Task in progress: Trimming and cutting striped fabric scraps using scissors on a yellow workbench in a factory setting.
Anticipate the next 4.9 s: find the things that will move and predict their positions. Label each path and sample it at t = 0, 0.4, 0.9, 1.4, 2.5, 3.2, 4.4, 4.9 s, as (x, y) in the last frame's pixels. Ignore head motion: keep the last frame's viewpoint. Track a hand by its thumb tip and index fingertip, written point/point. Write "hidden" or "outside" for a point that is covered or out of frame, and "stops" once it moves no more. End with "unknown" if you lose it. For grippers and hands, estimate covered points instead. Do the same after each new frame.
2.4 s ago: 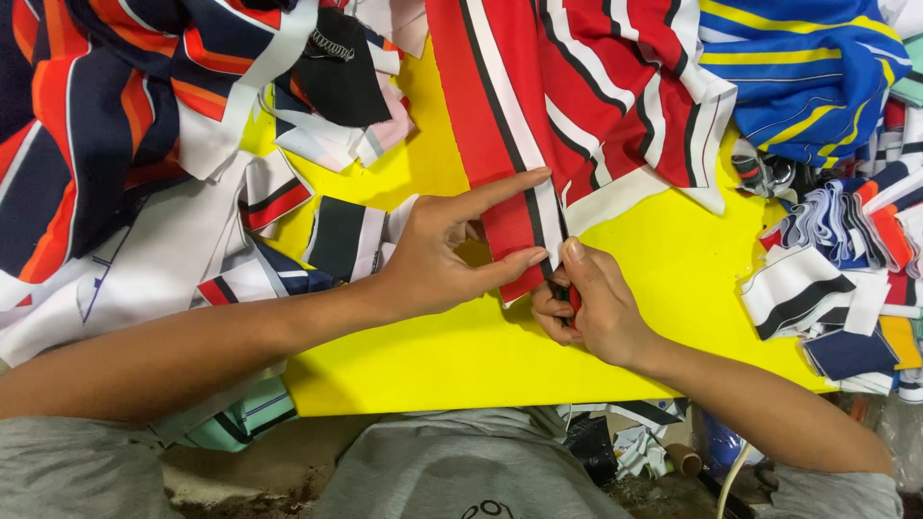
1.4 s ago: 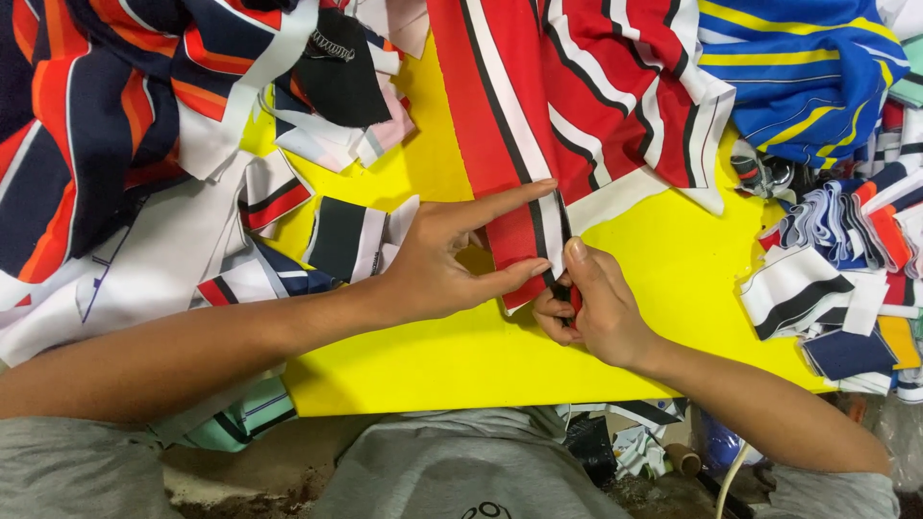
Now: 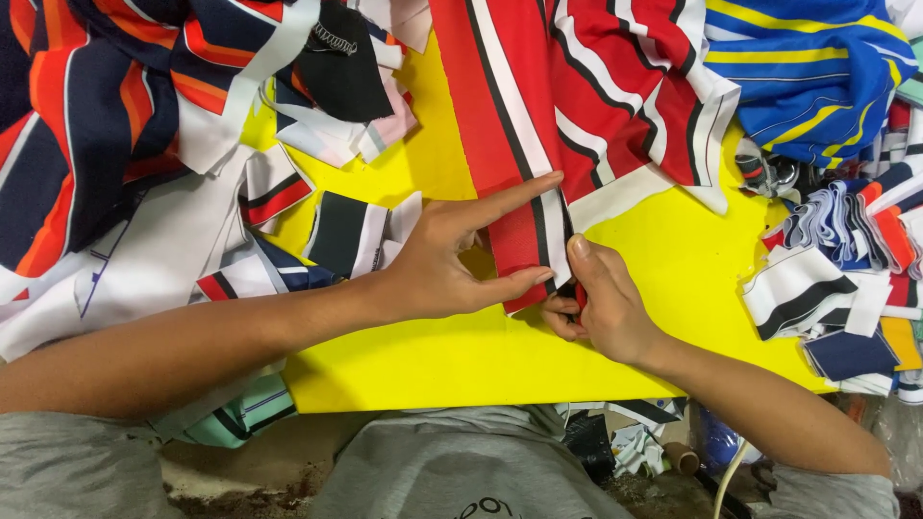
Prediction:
red fabric with black and white stripes: (571, 110) (570, 109) (569, 110) (560, 101) (563, 83) (567, 90) (572, 96) (576, 101)
red-handled scissors: (571, 265) (572, 265) (570, 265) (646, 213) (587, 201) (629, 217) (559, 265) (565, 258)
left hand: (550, 275)/(560, 172) (548, 277)/(563, 173) (548, 278)/(558, 164) (515, 191)/(522, 144) (498, 174)/(524, 144) (534, 214)/(533, 146) (519, 189)/(518, 108) (531, 211)/(525, 124)
right hand: (586, 241)/(540, 308) (585, 243)/(539, 305) (583, 242)/(540, 305) (573, 230)/(615, 230) (557, 212)/(574, 183) (587, 238)/(590, 249) (567, 235)/(541, 290) (575, 237)/(561, 291)

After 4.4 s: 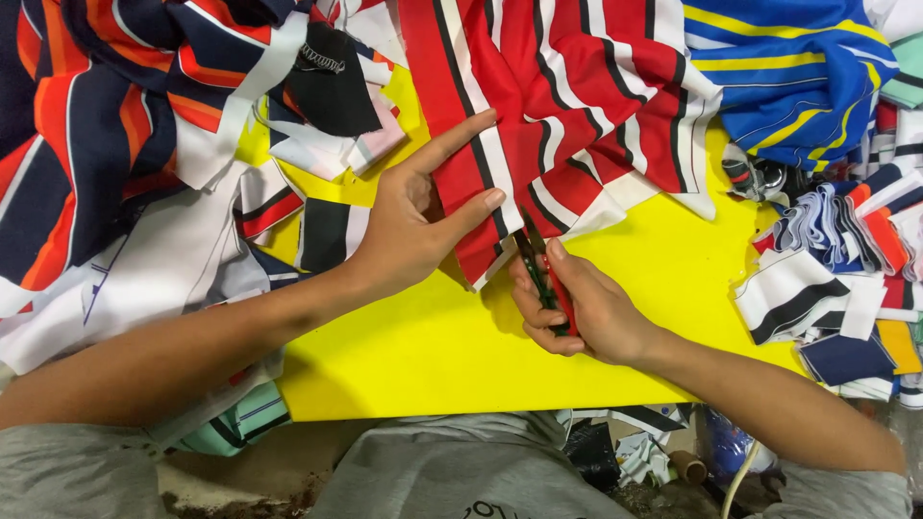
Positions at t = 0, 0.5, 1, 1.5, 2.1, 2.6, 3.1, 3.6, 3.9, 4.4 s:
left hand: (497, 198)/(495, 119) (508, 219)/(502, 134) (507, 231)/(494, 141) (509, 232)/(494, 140) (510, 241)/(495, 144) (511, 244)/(495, 147) (515, 252)/(501, 154) stops
right hand: (550, 242)/(526, 296) (557, 244)/(546, 297) (550, 251)/(545, 301) (550, 252)/(545, 302) (550, 254)/(548, 303) stops

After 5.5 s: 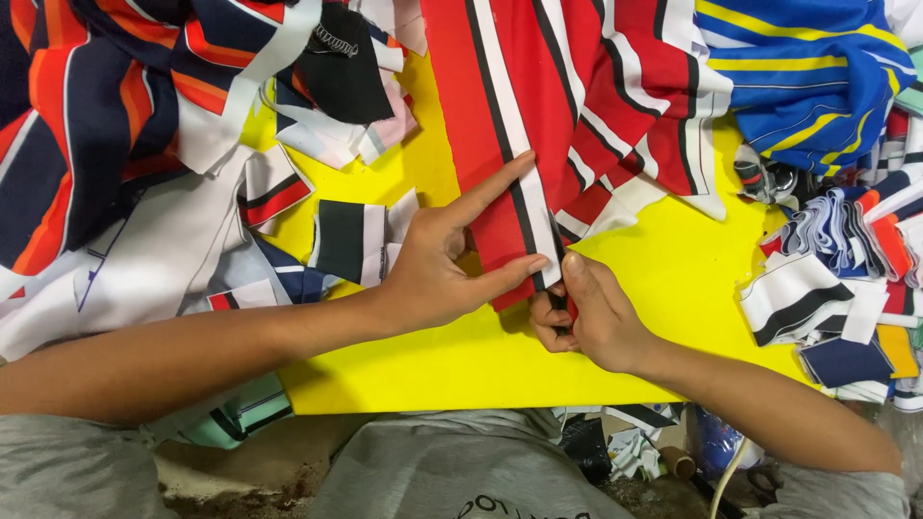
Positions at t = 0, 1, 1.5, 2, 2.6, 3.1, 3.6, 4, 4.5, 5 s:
red fabric with black and white stripes: (564, 112) (558, 105) (554, 80) (571, 89) (581, 97) (570, 93) (569, 98) (575, 105) stops
red-handled scissors: (562, 270) (591, 241) (645, 174) (627, 214) (608, 245) (620, 222) (556, 265) stops
left hand: (540, 263)/(530, 158) (522, 217)/(510, 126) (500, 170)/(501, 117) (540, 243)/(544, 223) (531, 199)/(501, 133) (515, 183)/(523, 148) (530, 219)/(542, 149) (543, 248)/(547, 151) stops
right hand: (564, 257)/(566, 322) (606, 239)/(576, 272) (621, 197)/(640, 159) (571, 238)/(598, 227) (545, 274)/(603, 277) (620, 235)/(586, 258) (577, 238)/(538, 295) (584, 245)/(551, 303) (582, 248)/(552, 309) (583, 248)/(551, 326)

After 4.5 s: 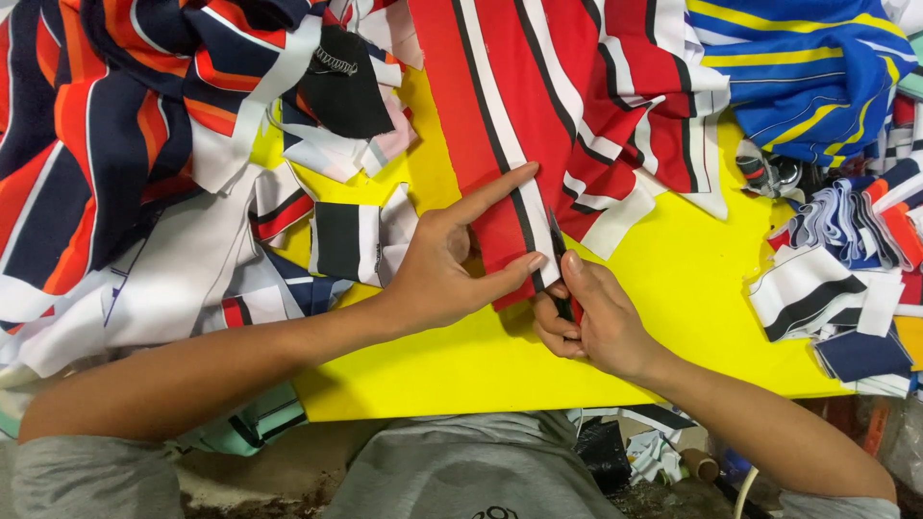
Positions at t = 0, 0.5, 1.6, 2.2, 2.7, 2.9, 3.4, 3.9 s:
left hand: (540, 259)/(535, 160) (540, 259)/(534, 157) (541, 275)/(533, 159) (544, 283)/(536, 170) (543, 292)/(540, 180) (542, 293)/(540, 182) (543, 297)/(540, 187) (543, 301)/(542, 191)
right hand: (581, 251)/(553, 313) (581, 251)/(554, 329) (581, 256)/(566, 340) (582, 258)/(564, 341) (583, 258)/(555, 339) (583, 259)/(554, 338) (585, 262)/(550, 337) (580, 257)/(547, 332)

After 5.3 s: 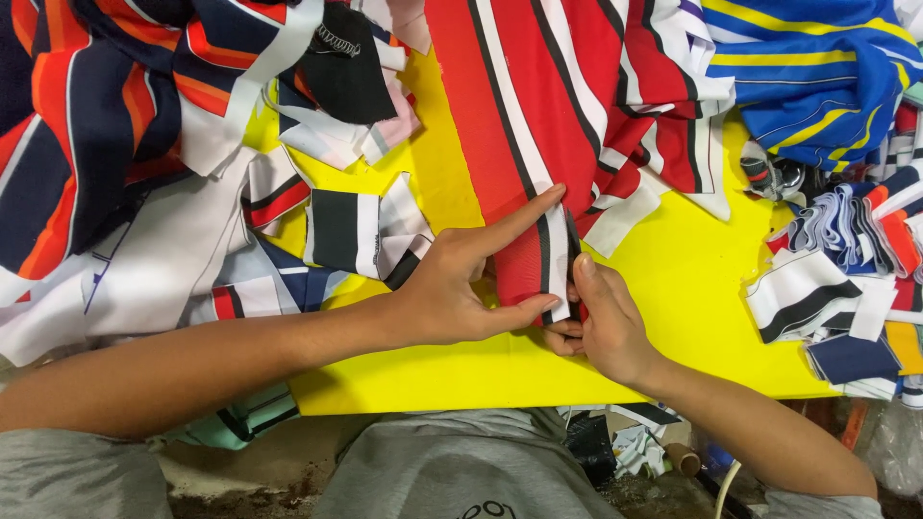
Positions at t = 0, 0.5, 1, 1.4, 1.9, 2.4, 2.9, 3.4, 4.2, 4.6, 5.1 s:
left hand: (550, 306)/(560, 195) (553, 303)/(560, 189) (539, 229)/(528, 175) (535, 224)/(526, 180) (542, 240)/(530, 192) (545, 249)/(533, 198) (548, 259)/(536, 202) (550, 261)/(538, 204) (554, 273)/(541, 213) (555, 276)/(543, 216) (553, 280)/(550, 215)
right hand: (587, 256)/(545, 315) (586, 255)/(539, 313) (573, 264)/(567, 307) (576, 262)/(566, 306) (576, 262)/(570, 309) (575, 264)/(568, 311) (580, 264)/(568, 314) (578, 266)/(570, 321) (582, 266)/(572, 326) (583, 264)/(572, 331) (586, 262)/(575, 312)

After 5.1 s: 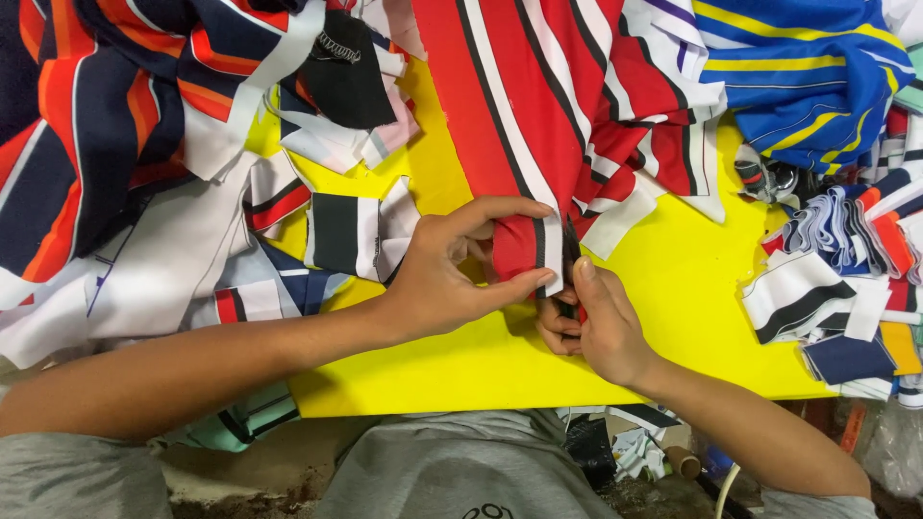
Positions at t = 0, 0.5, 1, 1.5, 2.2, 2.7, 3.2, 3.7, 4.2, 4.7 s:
red fabric with black and white stripes: (562, 120) (563, 120) (563, 120) (563, 121) (562, 122) (562, 122) (551, 107) (545, 90) (559, 94) (559, 91)
red-handled scissors: (571, 265) (569, 267) (570, 267) (570, 266) (570, 266) (570, 265) (637, 225) (738, 154) (605, 194) (592, 241)
left hand: (549, 280)/(546, 216) (548, 283)/(545, 211) (549, 286)/(547, 215) (551, 287)/(549, 215) (551, 289)/(549, 218) (551, 290)/(549, 219) (502, 199)/(503, 145) (493, 238)/(495, 168) (501, 208)/(501, 188) (505, 181)/(482, 132)
right hand: (583, 263)/(572, 312) (580, 264)/(568, 311) (578, 263)/(569, 318) (579, 262)/(566, 316) (579, 263)/(569, 310) (577, 262)/(569, 309) (617, 244)/(604, 261) (701, 159)/(713, 144) (546, 235)/(593, 226) (520, 276)/(574, 272)

